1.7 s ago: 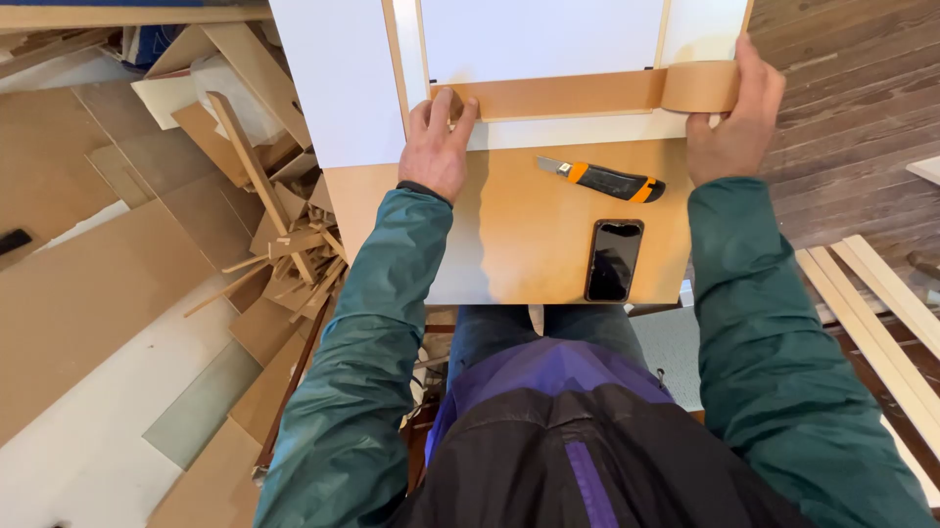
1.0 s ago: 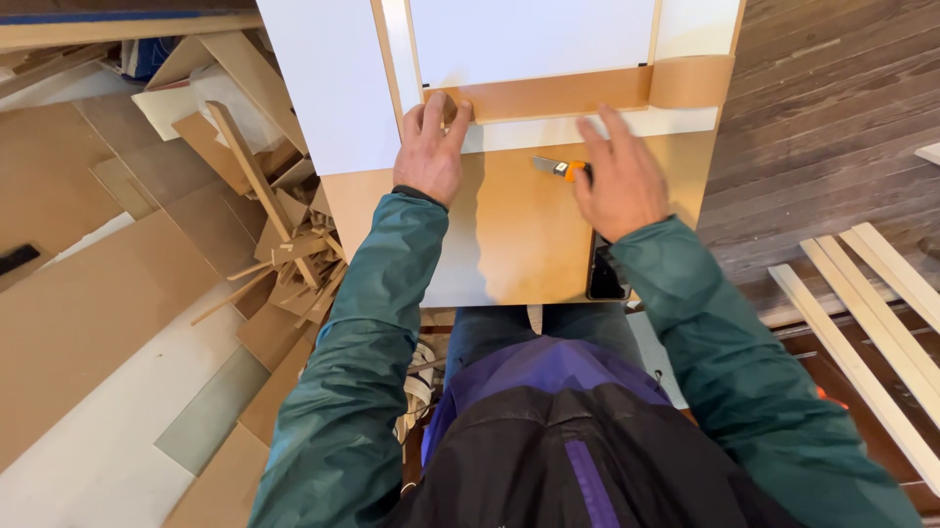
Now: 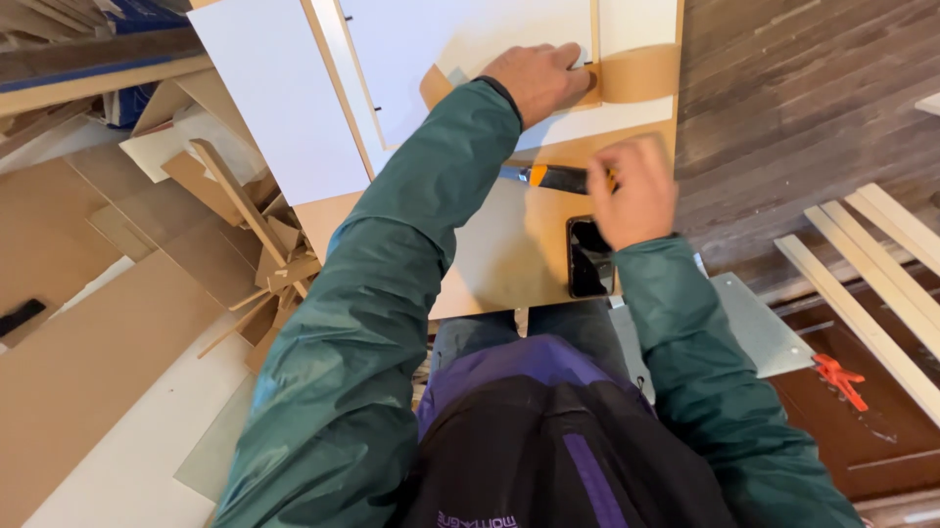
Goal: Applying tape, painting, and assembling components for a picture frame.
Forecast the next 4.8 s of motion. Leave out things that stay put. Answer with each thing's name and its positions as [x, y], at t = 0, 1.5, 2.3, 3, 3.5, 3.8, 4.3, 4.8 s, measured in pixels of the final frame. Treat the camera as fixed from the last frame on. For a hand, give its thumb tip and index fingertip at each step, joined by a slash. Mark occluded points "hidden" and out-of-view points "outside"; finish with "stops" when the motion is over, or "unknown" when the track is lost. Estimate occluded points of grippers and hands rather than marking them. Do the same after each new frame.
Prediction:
orange and black utility knife: [561, 179] [562, 186] [610, 124] [609, 120] [606, 117] [608, 120] [610, 120] [605, 140]
left hand: [562, 85]/[569, 80] [577, 78]/[578, 70] [560, 85]/[582, 68] stops
right hand: [588, 165]/[598, 161] [570, 206]/[574, 174] [594, 152]/[622, 121] [601, 153]/[621, 135] [603, 153]/[620, 139] [604, 155]/[621, 137] [605, 155]/[623, 138] [603, 173]/[619, 158]

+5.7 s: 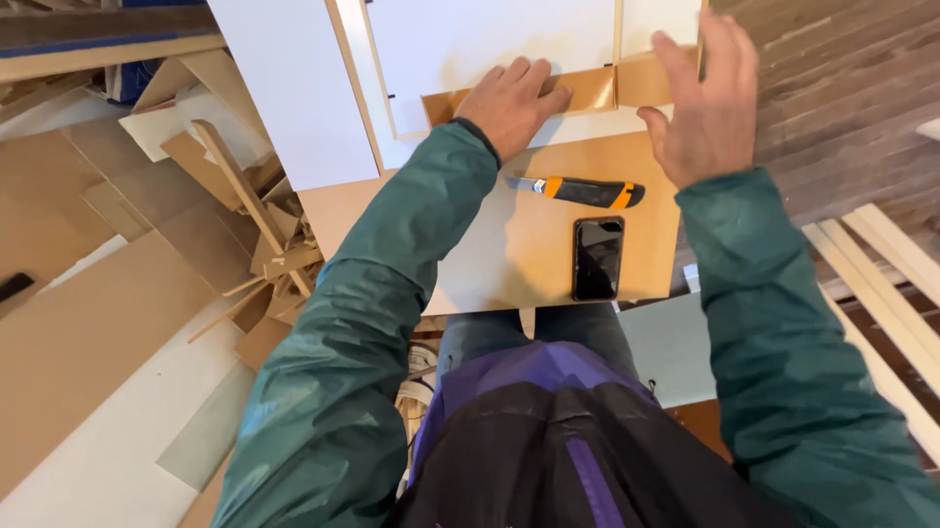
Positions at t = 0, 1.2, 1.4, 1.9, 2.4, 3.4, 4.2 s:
brown tape strip: [566, 94] [526, 108] [489, 114] [480, 136] [526, 211] [485, 257] [491, 211]
left hand: [541, 106]/[564, 86] [530, 161]/[546, 120] [499, 181]/[485, 162] [448, 130]/[417, 94] [463, 130]/[470, 130] [464, 197]/[471, 186] [493, 281]/[498, 271]

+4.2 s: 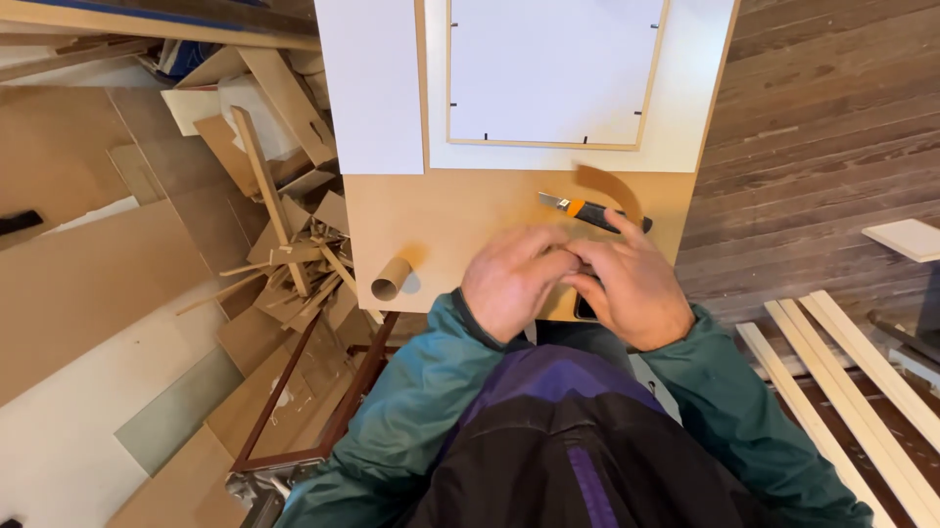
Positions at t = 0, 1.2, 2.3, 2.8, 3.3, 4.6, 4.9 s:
brown tape strip: [609, 186] [543, 230] [563, 127] stops
brown tape strip: hidden hidden hidden hidden hidden [651, 344] [693, 282]
left hand: [559, 270]/[568, 259] [457, 206]/[459, 202] [459, 150]/[431, 133] [518, 143]/[482, 70] [509, 11]/outside [616, 343]/[644, 335] [642, 324]/[644, 317]
right hand: [568, 282]/[567, 242] [635, 256]/[632, 257] [624, 58]/[660, 20] [542, 117]/[546, 109] [564, 215]/[569, 193] [663, 329]/[647, 335] [641, 331]/[639, 308]

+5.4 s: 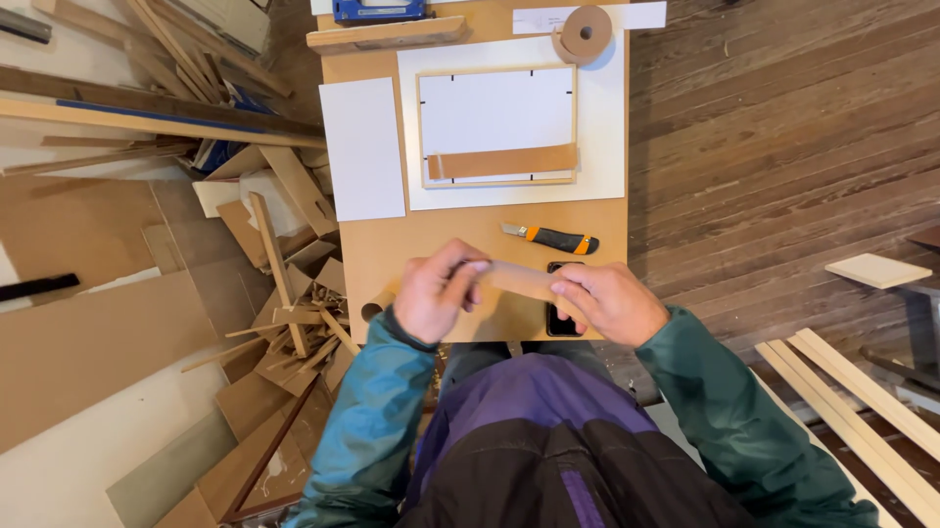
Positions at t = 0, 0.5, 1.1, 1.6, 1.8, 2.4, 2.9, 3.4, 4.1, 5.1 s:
brown tape strip: [521, 280] [497, 278] [552, 322] [516, 288] [518, 255] [500, 154] [501, 139] stops
orange and black utility knife: [555, 238] [555, 238] [555, 238] [555, 238] [555, 238] [555, 238] [555, 238] [555, 238] [534, 230] [566, 133]
white rectangular sheet: [363, 148] [363, 148] [363, 148] [363, 148] [363, 148] [363, 148] [363, 148] [363, 148] [363, 148] [353, 174]
left hand: [476, 264]/[485, 265] [412, 283]/[404, 276] [520, 330]/[522, 325] [433, 286]/[429, 288] [430, 248]/[432, 249] [424, 152]/[415, 149] [420, 184]/[406, 180] [424, 183]/[417, 180] [420, 176]/[412, 176] [349, 215]/[319, 209]
right hand: [557, 286]/[556, 298] [583, 293]/[583, 284] [571, 319]/[571, 309] [603, 281]/[601, 282] [599, 253]/[598, 256] [571, 148]/[582, 139] [581, 183]/[591, 179] [570, 172]/[576, 172] [554, 258]/[552, 232] [587, 197]/[603, 182]

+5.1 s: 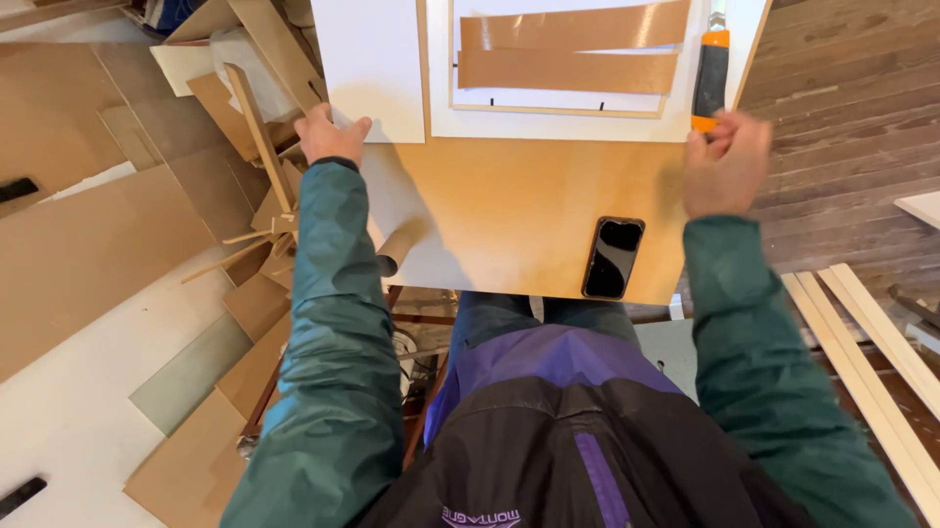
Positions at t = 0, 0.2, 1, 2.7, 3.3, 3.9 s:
orange and black utility knife: [711, 73] [737, 53] stops
white rectangular sheet: [370, 62] [376, 58] [390, 54] [409, 58] [538, 132] [369, 32]
left hand: [367, 122]/[329, 109] [373, 117]/[344, 105] [351, 52]/[335, 48] [329, 138]/[315, 136] [401, 194]/[393, 192] [342, 135]/[316, 128]
right hand: [685, 138]/[714, 120] [605, 181]/[615, 166] [583, 205]/[588, 193] unknown

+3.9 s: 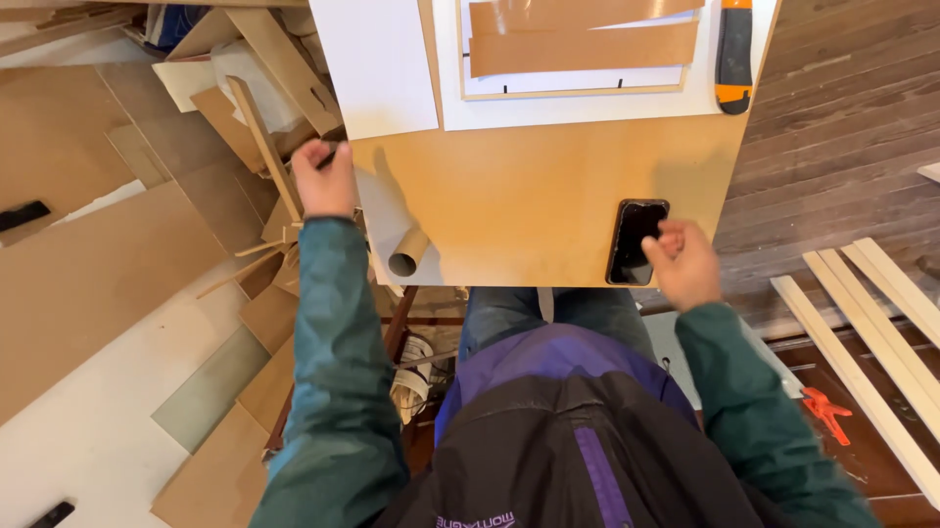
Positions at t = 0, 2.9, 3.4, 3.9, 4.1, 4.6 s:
long white board: hidden hidden hidden outside [598, 16] [567, 199]
blue staple gun: hidden hidden hidden outside [435, 53] [465, 214]
yellow cup with brush: hidden hidden hidden outside [689, 14] [620, 208]
green pencil: hidden hidden hidden outside [800, 46] [699, 208]

